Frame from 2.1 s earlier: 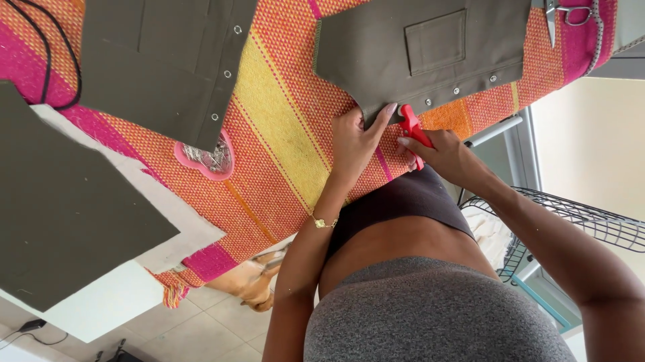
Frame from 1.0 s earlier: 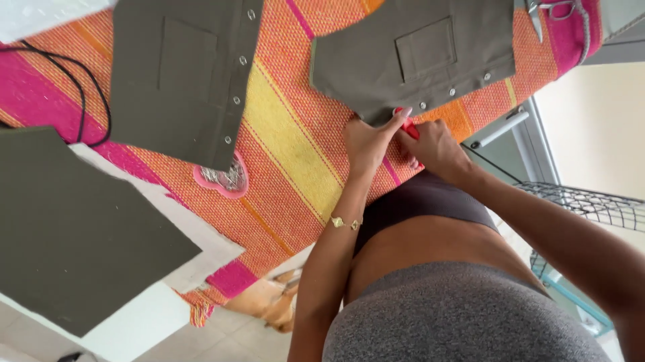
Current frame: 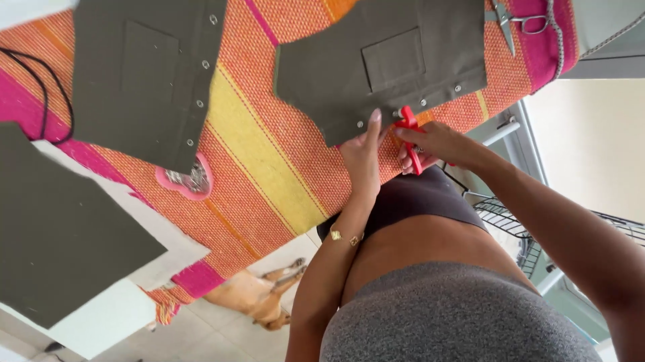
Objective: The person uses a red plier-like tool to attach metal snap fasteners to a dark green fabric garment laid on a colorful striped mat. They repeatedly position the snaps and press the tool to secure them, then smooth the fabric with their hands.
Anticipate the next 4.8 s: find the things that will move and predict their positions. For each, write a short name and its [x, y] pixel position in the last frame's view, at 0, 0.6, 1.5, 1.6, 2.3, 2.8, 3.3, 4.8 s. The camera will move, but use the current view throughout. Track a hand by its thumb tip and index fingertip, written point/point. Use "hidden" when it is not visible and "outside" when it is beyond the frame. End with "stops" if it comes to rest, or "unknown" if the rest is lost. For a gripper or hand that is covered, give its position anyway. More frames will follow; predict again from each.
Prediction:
red snap pliers: [410, 131] [411, 129] [410, 136] [409, 138] [414, 129] [434, 122] [430, 123] [443, 124]
left hand: [385, 118]/[388, 127] [385, 126]/[387, 129] [418, 122]/[404, 122] [419, 122]/[406, 125] [397, 102]/[404, 125] [417, 100]/[406, 101] [416, 98]/[408, 106] [437, 93]/[432, 114]
right hand: [394, 130]/[400, 157] [391, 136]/[408, 161] [397, 145]/[416, 153] [396, 147]/[414, 154] [397, 139]/[402, 157] [418, 130]/[427, 152] [418, 133]/[426, 152] [421, 127]/[427, 150]

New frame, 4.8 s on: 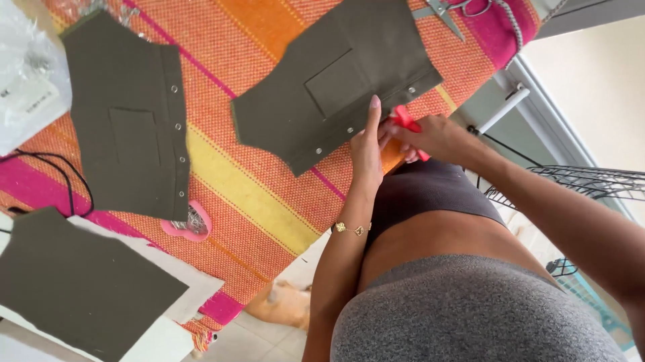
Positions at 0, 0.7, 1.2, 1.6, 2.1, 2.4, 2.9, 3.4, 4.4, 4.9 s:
red snap pliers: [409, 125] [425, 100] [426, 102] [426, 102] [426, 101] [427, 104] [426, 104] [427, 107] [442, 124] outside
left hand: [383, 102]/[394, 118] [401, 84]/[392, 88] [400, 87]/[395, 93] [399, 84]/[396, 91] [400, 86]/[396, 92] [401, 90]/[396, 95] [402, 91]/[392, 95] [428, 94]/[412, 93] [382, 106]/[386, 106] [331, 120]/[321, 112]
right hand: [386, 133]/[401, 151] [414, 111]/[426, 130] [415, 112]/[428, 132] [417, 110]/[429, 129] [416, 110]/[428, 131] [414, 113]/[426, 135] [411, 113]/[427, 136] [415, 115]/[432, 131] [437, 128]/[447, 126] outside

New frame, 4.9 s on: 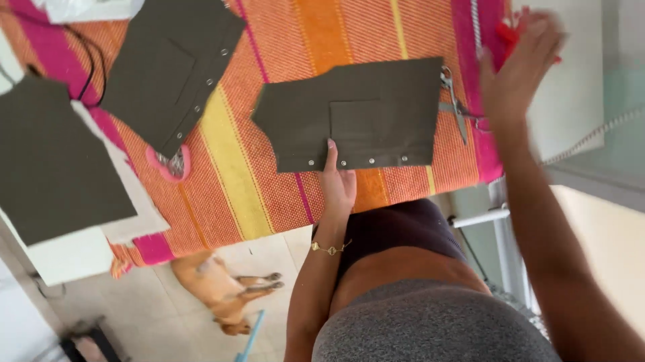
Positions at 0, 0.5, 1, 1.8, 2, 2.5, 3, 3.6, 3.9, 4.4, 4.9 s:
red snap pliers: [514, 38] [498, 44] stops
dark green vest front panel with pocket and snaps: [355, 119] [347, 109] [324, 94] [318, 92] [316, 90] [325, 94] [323, 94] [318, 92] [310, 92] [313, 94] [312, 88]
left hand: [329, 144]/[326, 133] [325, 135]/[322, 126] [280, 126]/[279, 122] [356, 160]/[342, 173] [341, 147]/[332, 163] [328, 150]/[331, 151] [326, 147]/[330, 147] [296, 137]/[301, 134] [278, 133]/[281, 129] [266, 126]/[269, 121] [311, 95]/[295, 65]
right hand: [473, 52]/[496, 36] [343, 115]/[344, 114] [325, 102]/[325, 65] [323, 98]/[324, 65] [325, 98]/[325, 65] [330, 145]/[326, 138] [328, 137]/[322, 136] [299, 130]/[294, 128] [289, 121]/[283, 118] [266, 116]/[260, 114] [295, 118]/[293, 87]

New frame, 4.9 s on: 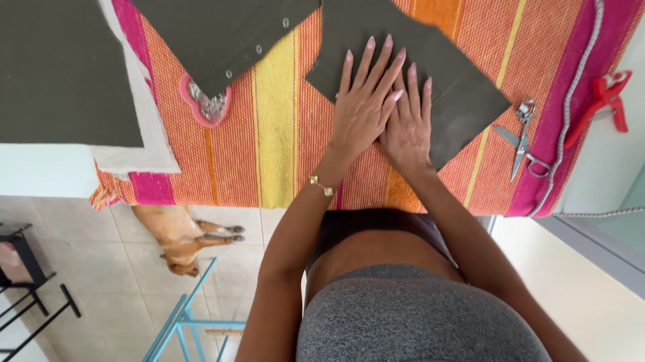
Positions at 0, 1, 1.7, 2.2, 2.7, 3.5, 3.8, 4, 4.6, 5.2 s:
dark green vest front panel with pocket and snaps: [408, 82] [422, 96] [420, 128] [420, 135] [421, 130] [415, 129] [415, 131] [419, 127] [422, 121] [421, 129]
dark green vest front panel with pocket and snaps: [222, 30] [222, 30] [350, 71] [340, 74] [337, 88] [332, 87] [330, 93] [336, 95] [336, 85] [334, 88]
left hand: [402, 89]/[399, 50] [314, 91]/[276, 49] [343, 135]/[375, 79] [310, 80]/[288, 47] [298, 98]/[288, 85] [272, 154]/[273, 158] [299, 177]/[300, 183] [314, 178]/[318, 173] [325, 186]/[329, 187] [349, 184]/[347, 186]
right hand: [373, 106]/[387, 72] [445, 87]/[453, 77] [454, 166]/[476, 158] [354, 159]/[358, 148] [388, 166]/[393, 160] [405, 199]/[404, 204] [425, 194]/[429, 200] [361, 182]/[365, 172] [447, 157]/[426, 159] [452, 68]/[498, 44]

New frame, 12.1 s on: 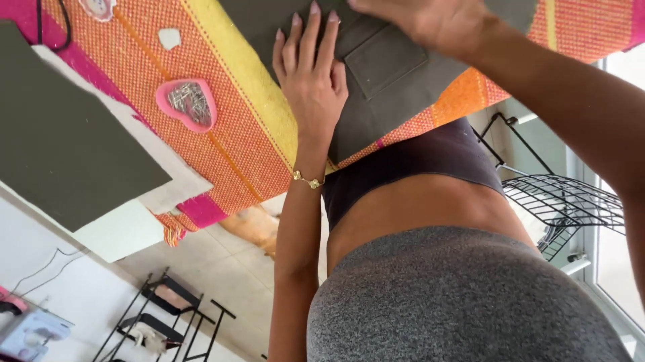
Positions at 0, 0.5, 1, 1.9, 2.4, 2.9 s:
dark green vest front panel with pocket and snaps: [408, 70] [415, 66] [408, 63] [415, 54] [421, 55] [416, 58]
dark green vest front panel with pocket and snaps: [264, 20] [273, 7] [264, 0] outside outside outside
left hand: [322, 54]/[335, 18] outside outside [374, 58]/[357, 15] [394, 36]/outside [387, 41]/outside

